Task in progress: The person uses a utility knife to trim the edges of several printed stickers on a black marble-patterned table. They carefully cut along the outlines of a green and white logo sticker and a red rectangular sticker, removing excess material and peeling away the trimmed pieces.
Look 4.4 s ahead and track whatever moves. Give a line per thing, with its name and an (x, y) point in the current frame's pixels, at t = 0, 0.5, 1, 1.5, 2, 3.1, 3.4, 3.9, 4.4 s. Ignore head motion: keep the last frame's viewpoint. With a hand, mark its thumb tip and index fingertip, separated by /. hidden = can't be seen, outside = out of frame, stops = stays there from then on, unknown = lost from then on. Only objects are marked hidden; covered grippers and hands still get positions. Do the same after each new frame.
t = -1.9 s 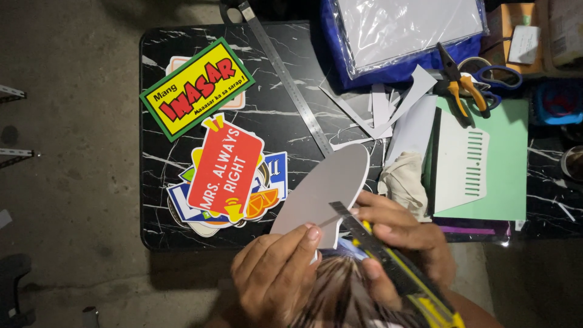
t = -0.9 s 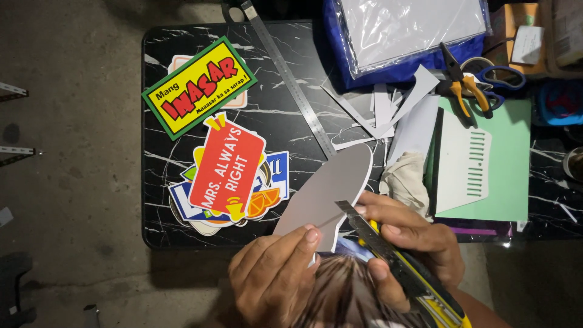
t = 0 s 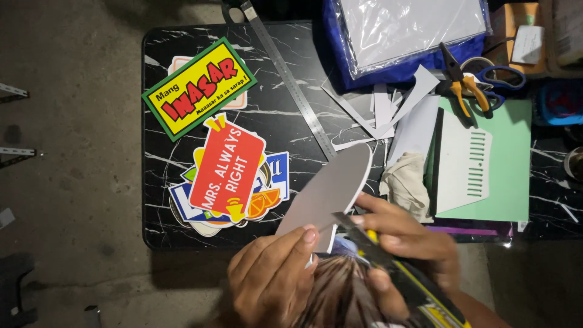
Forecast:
yellow and black utility knife: (404, 278) (397, 272) (394, 272) (391, 275) (406, 266) (432, 174) (398, 161) (396, 183) (330, 208)
oval green and white Malapit na Due sticker: (326, 199) (326, 199) (324, 199) (323, 199) (331, 200) (332, 219) (302, 219) (282, 261) (284, 263)
left hand: (313, 250)/(307, 232) (314, 250)/(309, 234) (312, 249)/(307, 232) (312, 251)/(306, 231) (305, 246)/(300, 223) (305, 243)/(304, 224) (262, 204)/(265, 188) (280, 206)/(291, 207) (281, 211)/(290, 210)
right hand: (377, 267)/(393, 240) (368, 261)/(387, 232) (364, 258)/(382, 232) (362, 258)/(377, 234) (377, 256)/(392, 224) (390, 157)/(399, 143) (410, 163)/(412, 121) (412, 173)/(392, 162) (339, 204)/(328, 201)

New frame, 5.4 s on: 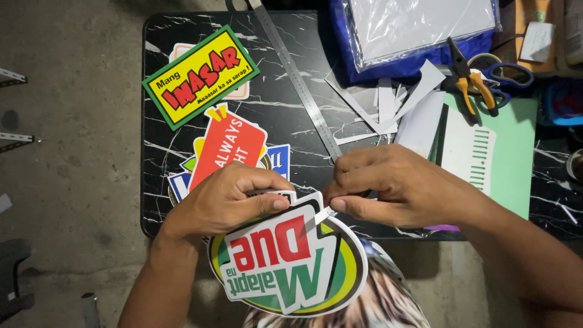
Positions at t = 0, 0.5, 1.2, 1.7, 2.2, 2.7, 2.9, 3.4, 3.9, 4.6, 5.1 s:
yellow and black utility knife: (330, 210) (330, 212) (333, 212) (337, 221) (329, 214) (330, 216) (330, 217) (333, 220) (337, 224) (340, 252) (353, 146)
oval green and white Malapit na Due sticker: (286, 256) (286, 255) (286, 253) (284, 253) (282, 255) (282, 256) (282, 256) (281, 255) (279, 254) (271, 248) (285, 195)
left hand: (285, 203)/(293, 205) (283, 202)/(291, 204) (282, 200)/(288, 203) (278, 200)/(286, 203) (275, 201)/(284, 204) (275, 201)/(283, 203) (274, 200)/(284, 203) (271, 200)/(280, 201) (265, 197)/(275, 196) (252, 188)/(260, 192) (240, 147)/(251, 145)
right hand: (339, 206)/(331, 202) (338, 207)/(331, 203) (342, 209)/(333, 206) (348, 215)/(340, 213) (338, 210)/(330, 206) (340, 212)/(332, 207) (342, 213)/(334, 208) (345, 215)/(335, 210) (348, 220)/(340, 218) (353, 241)/(348, 237) (362, 143)/(346, 142)

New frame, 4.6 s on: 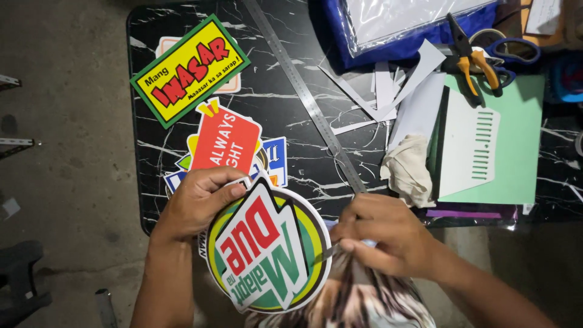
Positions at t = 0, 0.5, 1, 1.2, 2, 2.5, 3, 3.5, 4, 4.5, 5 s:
yellow and black utility knife: (333, 249) (343, 139) (313, 134) (313, 136) (314, 141) (313, 144) (314, 145) (314, 147) (312, 143) (305, 145) (308, 148)
oval green and white Malapit na Due sticker: (266, 247) (278, 192) (286, 195) (288, 196) (285, 196) (284, 196) (283, 197) (282, 197) (279, 197) stops
left hand: (243, 187)/(252, 190) (228, 145)/(240, 143) (239, 148)/(252, 146) (240, 146)/(254, 144) (239, 145)/(253, 145) (238, 147)/(252, 145) (236, 147)/(252, 145) (235, 147)/(250, 144) (229, 148)/(242, 143) stops
right hand: (346, 237)/(342, 234) (352, 136)/(336, 135) (319, 126)/(310, 127) (320, 130)/(310, 132) (324, 134)/(314, 136) (324, 138)/(315, 140) (324, 141)/(314, 143) (323, 143)/(314, 142) (322, 139)/(312, 142) (315, 142)/(309, 140) (319, 144)/(310, 145)

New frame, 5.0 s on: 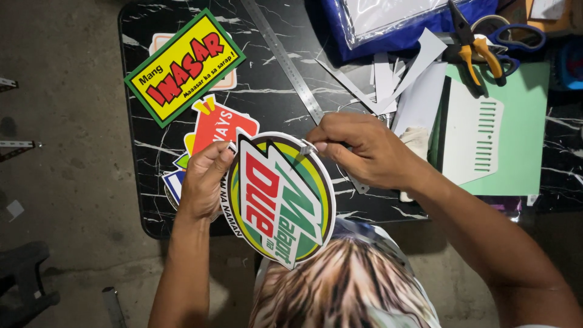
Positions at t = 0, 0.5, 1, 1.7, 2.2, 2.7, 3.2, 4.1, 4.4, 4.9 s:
yellow and black utility knife: (308, 149) (310, 156) (311, 161) (307, 178) (303, 205) (346, 142) (383, 156) (410, 125) (426, 134) (402, 158)
oval green and white Malapit na Due sticker: (279, 199) (276, 196) (272, 195) (265, 193) (255, 189) (260, 171) (288, 169) (324, 182) (298, 164) (231, 102)
left hand: (226, 151)/(240, 146) (223, 151)/(237, 147) (218, 152)/(231, 145) (212, 155)/(221, 148) (204, 157)/(214, 153) (198, 164)/(207, 155) (233, 188)/(228, 162) (264, 184)/(263, 167) (247, 172)/(255, 163) (223, 135)/(221, 129)
right hand: (319, 145)/(311, 146) (323, 152)/(313, 150) (321, 159)/(312, 155) (315, 177)/(310, 175) (316, 203)/(308, 198) (350, 137)/(341, 141) (368, 167)/(366, 155) (387, 132)/(380, 118) (416, 101)/(403, 90) (394, 132)/(386, 129)

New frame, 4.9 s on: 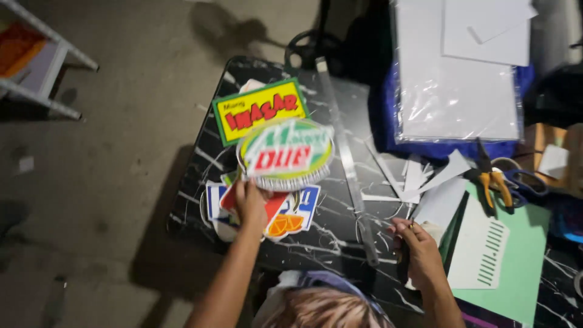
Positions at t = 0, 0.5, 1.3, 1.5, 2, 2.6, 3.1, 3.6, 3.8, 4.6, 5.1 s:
yellow and black utility knife: (403, 251) (386, 254) (380, 259) (377, 251) (387, 262) (393, 274) (361, 218) (399, 219) (388, 233) (354, 232) (354, 240)
oval green and white Malapit na Due sticker: (286, 155) (251, 114) stops
red Mrs. Always Right sticker: (269, 202) (269, 202) (259, 192) (257, 191) (308, 238) (312, 276) (314, 270) (318, 266) (320, 267) (319, 270) (320, 273)
left hand: (252, 178)/(252, 172) (223, 133)/(223, 133) (257, 174)/(243, 161) (247, 162)/(238, 157) (272, 203)/(275, 200) (295, 222)/(300, 223) (316, 214)/(310, 212) (307, 220)/(306, 220) (306, 223)/(305, 224) (303, 227)/(305, 228) (304, 228)/(306, 230)
right hand: (401, 226)/(394, 221) (379, 224)/(372, 222) (371, 233)/(364, 230) (370, 240)/(364, 235) (370, 268)/(371, 238) (409, 275)/(390, 252) (325, 245)/(365, 205) (405, 219)/(398, 213) (396, 231)/(389, 225) (363, 233)/(359, 233) (365, 240)/(359, 240)

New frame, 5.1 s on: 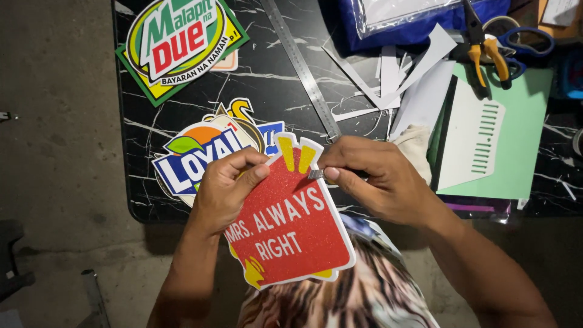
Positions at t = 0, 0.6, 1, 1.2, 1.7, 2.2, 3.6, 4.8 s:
yellow and black utility knife: (318, 174) (320, 188) (322, 193) (323, 199) (329, 210) (333, 223) (363, 173) (363, 145)
red Mrs. Always Right sticker: (286, 220) (286, 220) (286, 221) (285, 222) (284, 221) (281, 220) (271, 206) (281, 171)
left hand: (266, 169)/(272, 169) (264, 169)/(271, 169) (264, 170)/(270, 170) (263, 170)/(268, 171) (261, 169)/(267, 171) (259, 169)/(265, 171) (244, 155)/(251, 158) (228, 155)/(230, 154)
right hand: (330, 172)/(325, 172) (333, 185)/(323, 181) (334, 190)/(326, 186) (335, 197)/(327, 193) (343, 209)/(332, 206) (347, 223)/(333, 216) (371, 166)/(364, 173) (342, 149)/(343, 138)

